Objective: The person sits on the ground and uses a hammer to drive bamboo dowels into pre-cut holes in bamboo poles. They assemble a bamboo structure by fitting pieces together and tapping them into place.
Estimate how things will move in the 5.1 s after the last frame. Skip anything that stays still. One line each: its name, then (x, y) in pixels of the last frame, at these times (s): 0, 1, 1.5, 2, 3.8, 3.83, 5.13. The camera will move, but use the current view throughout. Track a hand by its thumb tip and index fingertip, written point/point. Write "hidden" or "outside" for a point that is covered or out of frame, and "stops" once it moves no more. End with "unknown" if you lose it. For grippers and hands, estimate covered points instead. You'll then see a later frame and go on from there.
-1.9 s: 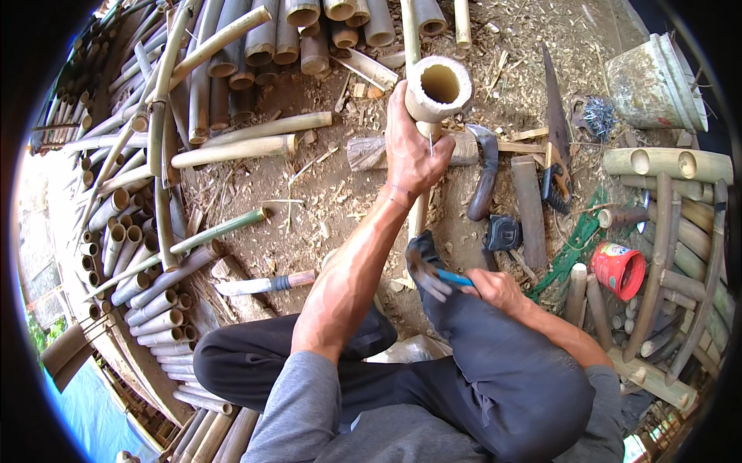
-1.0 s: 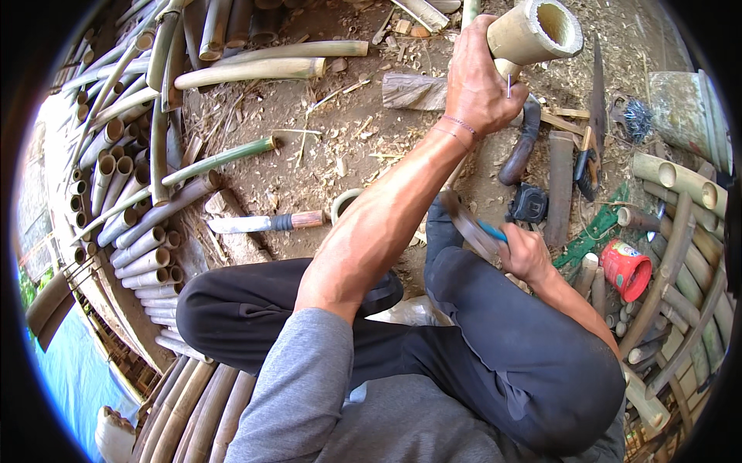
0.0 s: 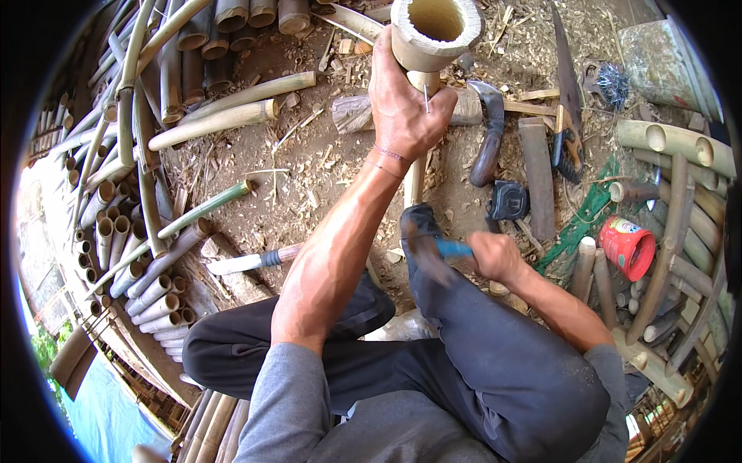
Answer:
claw hammer with blue handle: (454, 249) (460, 233) (451, 239) (450, 231) (520, 206) (521, 200) (494, 238)
joined bamboo frame: (423, 76) (423, 77) (422, 77) (423, 77) (421, 83) (420, 82) (435, 89)
left hand: (442, 92)/(393, 29) (442, 91)/(393, 29) (442, 91)/(394, 31) (440, 91)/(397, 32) (436, 96)/(397, 34) (436, 97)/(397, 35) (450, 108)/(422, 36)
right hand: (460, 251)/(472, 245) (467, 245)/(480, 238) (463, 250)/(472, 243) (457, 245)/(474, 243) (521, 220)/(528, 195) (521, 218)/(529, 193) (508, 228)/(534, 198)

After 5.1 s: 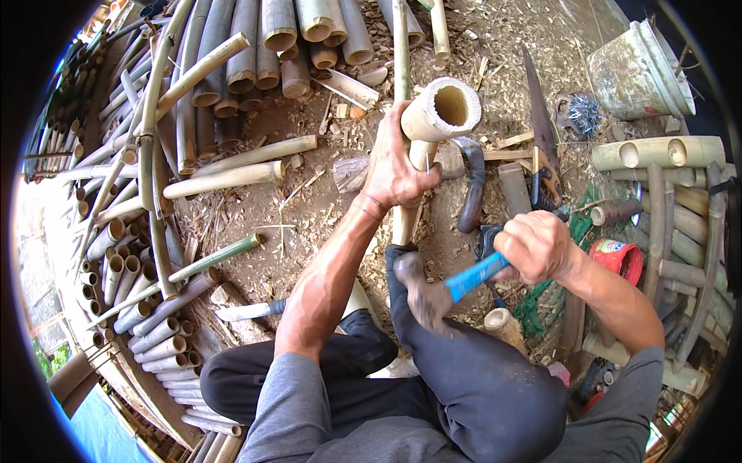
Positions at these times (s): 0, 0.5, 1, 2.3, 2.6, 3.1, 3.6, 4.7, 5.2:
claw hammer with blue handle: (478, 274) (488, 211) (478, 262) (484, 232) (471, 272) (471, 240) (478, 193) (466, 263) (474, 191)
joined bamboo frame: (421, 150) (413, 150) (408, 152) (410, 148) (413, 151) (410, 147) (408, 141) (413, 144) (411, 138)
left hand: (434, 166)/(407, 103) (427, 167)/(400, 100) (421, 166)/(395, 99) (428, 175)/(394, 104) (422, 177)/(394, 107) (423, 175)/(394, 107) (428, 172)/(391, 102) (418, 167)/(390, 100) (418, 167)/(388, 99)
right hand: (489, 264)/(510, 236) (497, 233)/(518, 209) (492, 236)/(513, 208) (496, 237)/(506, 211) (491, 247)/(508, 217) (488, 244)/(507, 219) (489, 230)/(507, 202) (487, 247)/(504, 218) (485, 205)/(507, 185)

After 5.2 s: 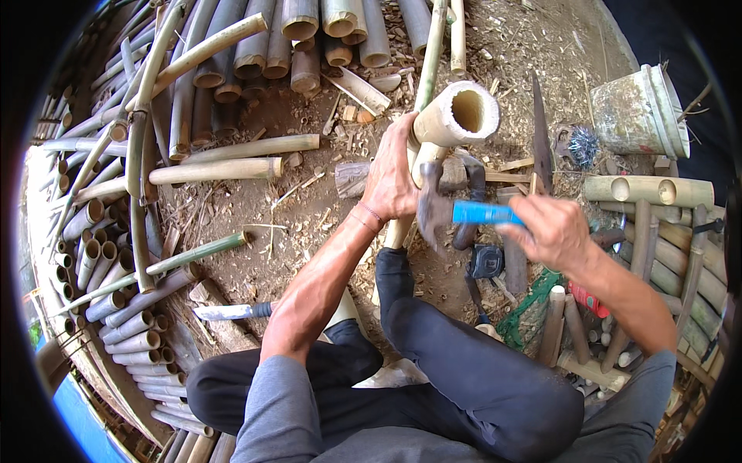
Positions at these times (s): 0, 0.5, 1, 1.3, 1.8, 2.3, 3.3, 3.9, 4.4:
claw hammer with blue handle: (487, 214) (470, 268) (475, 241) (478, 237) (478, 227) (472, 257) (468, 295) stops
joined bamboo frame: (429, 153) (430, 154) (431, 154) (429, 154) (432, 152) (434, 152) (428, 178) (461, 174) (430, 157)
left hand: (431, 182)/(412, 110) (435, 179)/(413, 107) (436, 179)/(416, 109) (442, 171)/(414, 109) (436, 177)/(415, 108) (439, 179)/(415, 109) (440, 135)/(414, 105) (433, 150)/(406, 113) (416, 192)/(384, 128)
right hand: (497, 230)/(519, 212) (492, 258)/(514, 230) (490, 252)/(511, 229) (492, 246)/(513, 225) (491, 251)/(514, 225) (489, 256)/(513, 235) (485, 334)/(490, 333) (561, 211)/(569, 203) (595, 161)/(595, 164)

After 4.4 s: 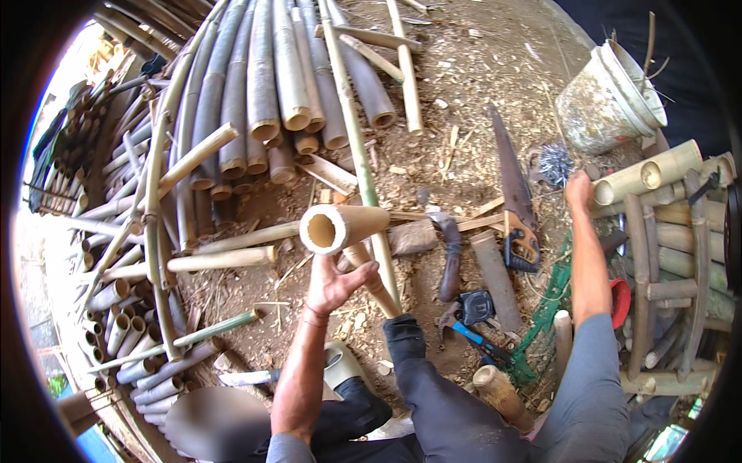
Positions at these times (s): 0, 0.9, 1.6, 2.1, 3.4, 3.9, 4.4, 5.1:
claw hammer with blue handle: (470, 335) (470, 335) (485, 335) (544, 302) (447, 303) (460, 352) (461, 323) (436, 319)
joined bamboo frame: (361, 245) (336, 262) (336, 262) (336, 262) (336, 262) (336, 262) (348, 255) (352, 253)
small metal nail: hidden (436, 321) (338, 301) (364, 244) hidden hidden hidden hidden
left hand: (372, 269)/(339, 218) (429, 321)/(431, 317) (350, 307)/(342, 294) (365, 253)/(360, 245) (402, 255)/(389, 251) (379, 250)/(382, 235) (394, 237)/(414, 245) (401, 231)/(416, 247)
right hand: (569, 174)/(571, 176) (452, 330)/(453, 326) (495, 351)/(501, 345) (545, 347)/(548, 338) (497, 315)/(448, 304) (501, 341)/(456, 332) (505, 328)/(461, 314) (484, 319)/(440, 311)

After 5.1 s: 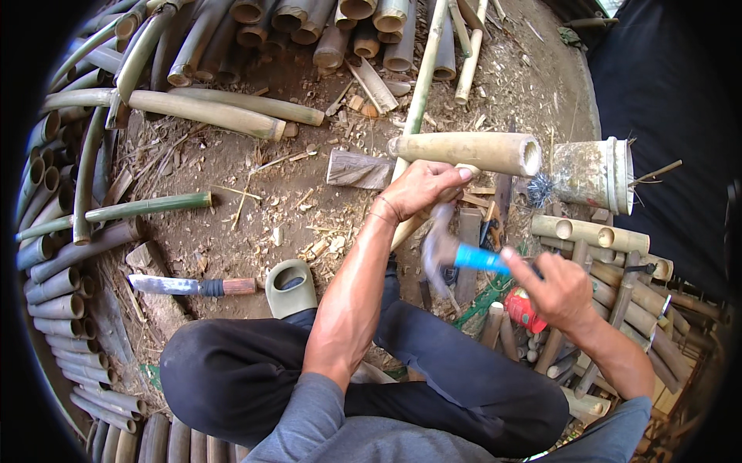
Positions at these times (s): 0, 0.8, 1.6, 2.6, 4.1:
claw hammer with blue handle: (482, 259) (489, 271) (487, 248) (497, 224) (502, 207)
joined bamboo frame: (450, 166) (458, 166) (458, 164) (460, 158) (462, 153)
left hand: (466, 171)/(459, 191) (462, 193)/(454, 127) (457, 189)/(454, 126) (461, 182)/(456, 123) (470, 175)/(461, 121)
right hand: (527, 270)/(505, 251) (518, 291)/(514, 260) (514, 274)/(505, 251) (518, 247)/(516, 221) (513, 248)/(518, 211)

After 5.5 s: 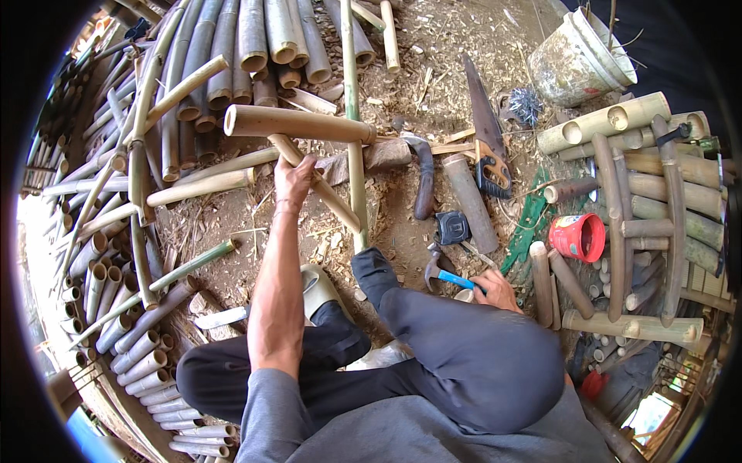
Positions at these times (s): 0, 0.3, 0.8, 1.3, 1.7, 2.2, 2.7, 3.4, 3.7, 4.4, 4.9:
claw hammer with blue handle: (457, 280) (466, 275) (466, 275) (454, 274) (472, 277) (444, 246) (379, 259) (379, 252) (376, 261) (376, 268) (377, 260)
small metal nail: hidden hidden (398, 246) (336, 241) (354, 231) (358, 230) hidden hidden hidden hidden hidden
left hand: (314, 155)/(296, 143) (314, 169)/(315, 167) (394, 245)/(397, 241) (336, 243)/(336, 240) (355, 231)/(352, 230) (357, 234)/(355, 232) (355, 237)/(355, 234) (362, 233)/(358, 230) (361, 232)/(357, 230) (376, 243)/(359, 237) (376, 246)/(360, 238)
right hand: (474, 287)/(475, 279) (407, 254)/(412, 250) (398, 255)/(403, 252) (461, 268)/(460, 253) (484, 283)/(486, 274) (449, 269)/(444, 246) (401, 268)/(379, 247) (410, 265)/(383, 243) (405, 270)/(377, 253) stops

